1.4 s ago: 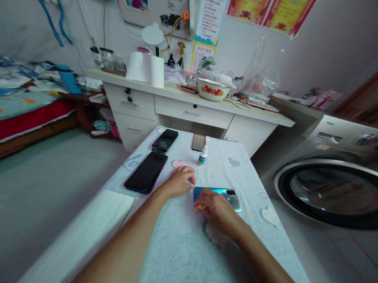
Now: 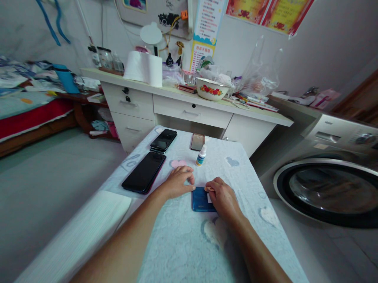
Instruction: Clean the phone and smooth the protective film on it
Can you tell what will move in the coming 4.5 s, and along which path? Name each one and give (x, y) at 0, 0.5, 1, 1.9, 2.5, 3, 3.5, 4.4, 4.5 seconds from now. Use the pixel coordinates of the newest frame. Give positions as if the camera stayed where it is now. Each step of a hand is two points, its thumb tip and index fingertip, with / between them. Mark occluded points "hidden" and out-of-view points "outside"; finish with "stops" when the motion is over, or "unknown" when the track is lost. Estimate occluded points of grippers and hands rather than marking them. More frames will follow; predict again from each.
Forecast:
small orange cleaning wipe: (210, 189) (221, 187) (214, 193) (210, 193) (212, 207) (214, 200) (220, 192) (214, 192) (214, 192)
right hand: (210, 189)/(205, 190) (221, 187)/(218, 190) (213, 192)/(209, 195) (211, 192)/(206, 195) (215, 209)/(210, 214) (216, 201)/(210, 203) (221, 192)/(216, 193) (215, 192)/(210, 192) (214, 192)/(209, 193)

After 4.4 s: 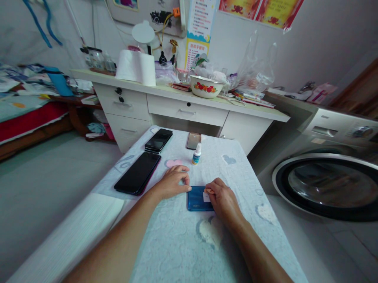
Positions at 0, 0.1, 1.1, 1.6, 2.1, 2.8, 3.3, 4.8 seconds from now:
small orange cleaning wipe: (209, 191) (209, 191) (214, 194) (205, 191) (217, 191) (214, 206) (213, 197) (217, 195)
right hand: (210, 191)/(205, 191) (209, 191)/(204, 192) (214, 195)/(210, 196) (206, 192)/(201, 192) (216, 191)/(213, 194) (214, 209)/(210, 213) (214, 198)/(208, 200) (217, 197)/(213, 199)

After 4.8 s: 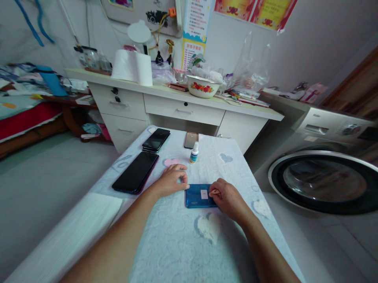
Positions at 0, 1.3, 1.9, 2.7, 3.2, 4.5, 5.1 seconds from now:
small orange cleaning wipe: (214, 192) (210, 185) (213, 185) (214, 184) (222, 183) (225, 186) hidden
right hand: (215, 194)/(210, 195) (210, 185)/(206, 187) (212, 184)/(209, 186) (214, 184)/(210, 186) (222, 183)/(217, 184) (225, 186)/(221, 188) (216, 185)/(213, 187)

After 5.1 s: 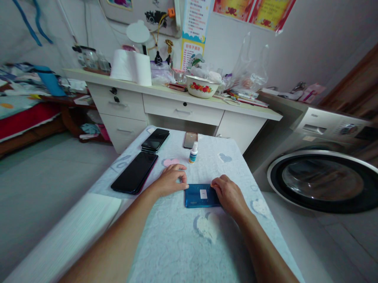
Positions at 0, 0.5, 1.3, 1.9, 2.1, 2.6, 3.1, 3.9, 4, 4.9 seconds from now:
right hand: (215, 185)/(211, 186) (223, 183)/(219, 187) (211, 184)/(207, 187) (217, 182)/(213, 186) (223, 182)/(219, 186) (229, 183)/(225, 186) (231, 186)/(227, 189) (228, 185)/(225, 186) (229, 185)/(225, 187) (226, 185)/(221, 187)

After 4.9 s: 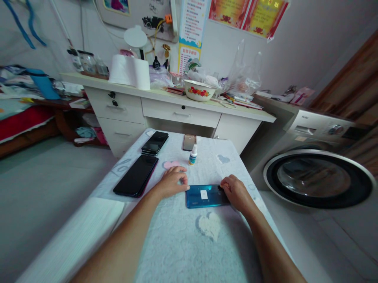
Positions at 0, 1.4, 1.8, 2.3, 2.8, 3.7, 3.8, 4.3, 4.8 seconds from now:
right hand: (226, 185)/(221, 187) (220, 185)/(215, 188) (220, 185)/(215, 188) (219, 186)/(214, 189) (217, 186)/(213, 189) (224, 184)/(220, 187) (222, 185)/(218, 187) (214, 184)/(209, 187) (222, 182)/(219, 184)

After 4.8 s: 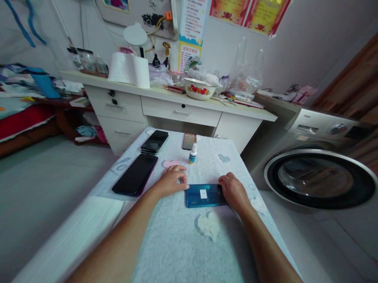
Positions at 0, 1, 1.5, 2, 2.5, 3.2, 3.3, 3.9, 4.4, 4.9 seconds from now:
right hand: (222, 181)/(219, 184) (226, 181)/(221, 183) (216, 182)/(213, 185) (227, 181)/(222, 183) (229, 184)/(225, 186) (231, 187)/(227, 190) (230, 185)/(226, 187) (233, 190)/(229, 193) (229, 184)/(225, 186) (224, 183)/(219, 186)

